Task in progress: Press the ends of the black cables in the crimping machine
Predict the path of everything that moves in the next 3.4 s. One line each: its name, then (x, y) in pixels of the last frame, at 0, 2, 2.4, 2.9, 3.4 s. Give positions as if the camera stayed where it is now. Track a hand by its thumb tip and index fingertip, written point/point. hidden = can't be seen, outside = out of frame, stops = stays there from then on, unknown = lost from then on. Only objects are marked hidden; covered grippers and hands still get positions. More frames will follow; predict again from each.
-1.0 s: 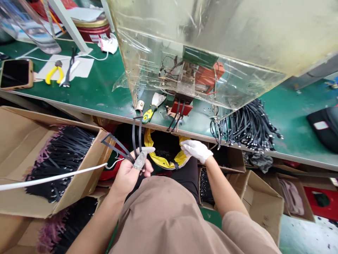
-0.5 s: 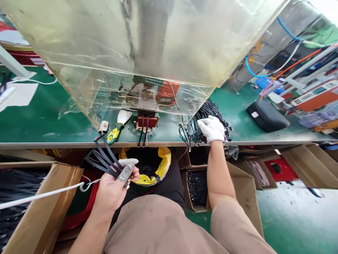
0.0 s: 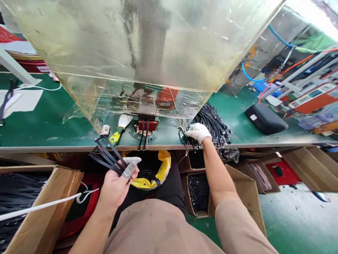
bundle of flat black cables with pink wire ends: (111, 159) outside (39, 192) (58, 192) (73, 192)
pair of flat black cables: (144, 134) (66, 176) (84, 169) (98, 172) (108, 174)
pair of flat black cables: hidden (149, 149) (147, 138) (150, 136) (146, 137)
left hand: (138, 167)/(137, 161) (60, 200)/(82, 218) (89, 192)/(98, 209) unknown
right hand: (187, 132)/(190, 134) (143, 145)/(140, 145) (138, 123)/(137, 124) (142, 124)/(137, 122) (141, 143)/(131, 159)

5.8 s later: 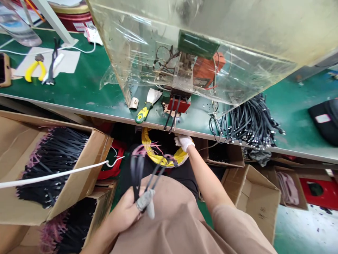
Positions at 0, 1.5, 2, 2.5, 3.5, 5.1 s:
bundle of flat black cables with pink wire ends: (137, 175) (165, 112) (147, 137) (76, 162) (94, 156) (128, 166)
pair of flat black cables: (173, 114) (173, 114) (164, 129) (125, 145) (130, 139) (144, 163)
pair of flat black cables: hidden (262, 110) (238, 139) (175, 134) (176, 119) (171, 117)
left hand: (152, 191)/(148, 205) (184, 123)/(178, 126) (167, 146)/(163, 158) (123, 174)/(132, 182) (129, 167)/(135, 175) (144, 184)/(143, 197)
right hand: (174, 127)/(176, 134) (277, 89)/(278, 90) (249, 123)/(245, 118) (170, 140)/(166, 140) (170, 105)/(168, 102) unknown

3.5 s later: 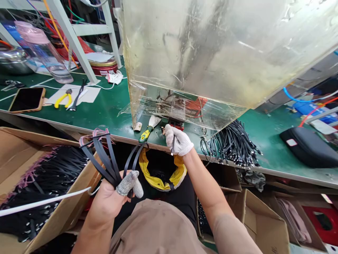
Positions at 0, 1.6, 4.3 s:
bundle of flat black cables with pink wire ends: (109, 167) (128, 183) hidden
pair of flat black cables: (132, 157) (141, 184) hidden
left hand: (136, 177)/(138, 187) (142, 203)/(139, 219) unknown

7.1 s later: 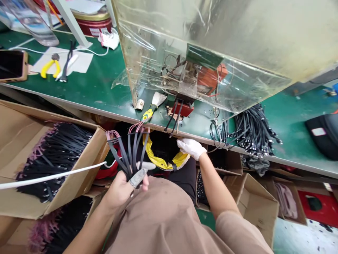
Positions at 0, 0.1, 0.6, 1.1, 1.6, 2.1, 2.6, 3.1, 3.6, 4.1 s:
bundle of flat black cables with pink wire ends: (128, 157) (128, 153) (139, 144) (130, 127) (168, 114) (128, 140) (82, 153) (96, 145) (102, 146) (140, 158)
pair of flat black cables: (175, 117) (175, 117) (175, 117) (175, 117) (178, 116) (160, 141) (124, 149) (129, 144) (133, 143) (154, 156)
pair of flat black cables: hidden hidden hidden (249, 116) (263, 134) (226, 114) (177, 132) (177, 124) (178, 124) (174, 122)
left hand: (146, 173)/(149, 175) (148, 167)/(151, 162) (165, 160)/(160, 162) (165, 135)/(153, 142) (184, 131)/(177, 137) (158, 160)/(157, 163) (130, 161)/(131, 165) (138, 162)/(135, 163) (143, 163)/(138, 165) (155, 175)/(149, 182)
right hand: (177, 141)/(177, 146) (186, 142)/(184, 145) (228, 117)/(232, 117) (251, 97)/(246, 103) (280, 120)/(263, 115) (204, 145)/(195, 140) (173, 128)/(170, 129) (174, 108)/(173, 107) (175, 107)/(173, 104) (164, 137)/(154, 144)

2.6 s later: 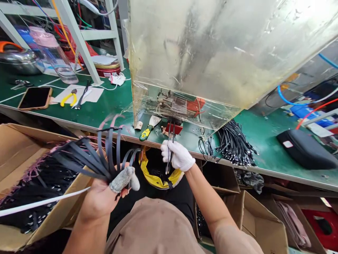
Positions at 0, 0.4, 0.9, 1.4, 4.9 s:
bundle of flat black cables with pink wire ends: (98, 161) (109, 154) (113, 155) (138, 172) (143, 138)
pair of flat black cables: (129, 157) (134, 152) (137, 152) (151, 169) hidden
pair of flat black cables: (171, 147) (170, 140) (171, 140) (168, 139) (167, 136)
left hand: (133, 167)/(132, 174) (140, 165)/(136, 171) (144, 165)/(138, 173) (152, 187)/(145, 197) (160, 145)/(157, 147)
right hand: (167, 143)/(165, 145) (168, 128)/(166, 127) (168, 127)/(166, 124) (160, 154)/(150, 160) (211, 138)/(210, 139)

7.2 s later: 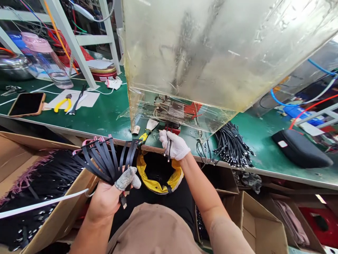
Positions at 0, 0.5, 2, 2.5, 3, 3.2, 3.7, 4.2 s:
bundle of flat black cables with pink wire ends: (108, 162) (106, 165) (126, 194) (132, 149) (129, 150) (130, 148) (136, 139) (158, 137)
pair of flat black cables: (168, 145) (171, 144) (168, 140) stops
left hand: (135, 171)/(132, 177) (137, 173)/(134, 182) (141, 213)/(139, 227) (157, 157)/(152, 157) (153, 156)/(149, 159) (153, 154)/(149, 157) (161, 145)/(156, 148) (172, 149)/(167, 153)

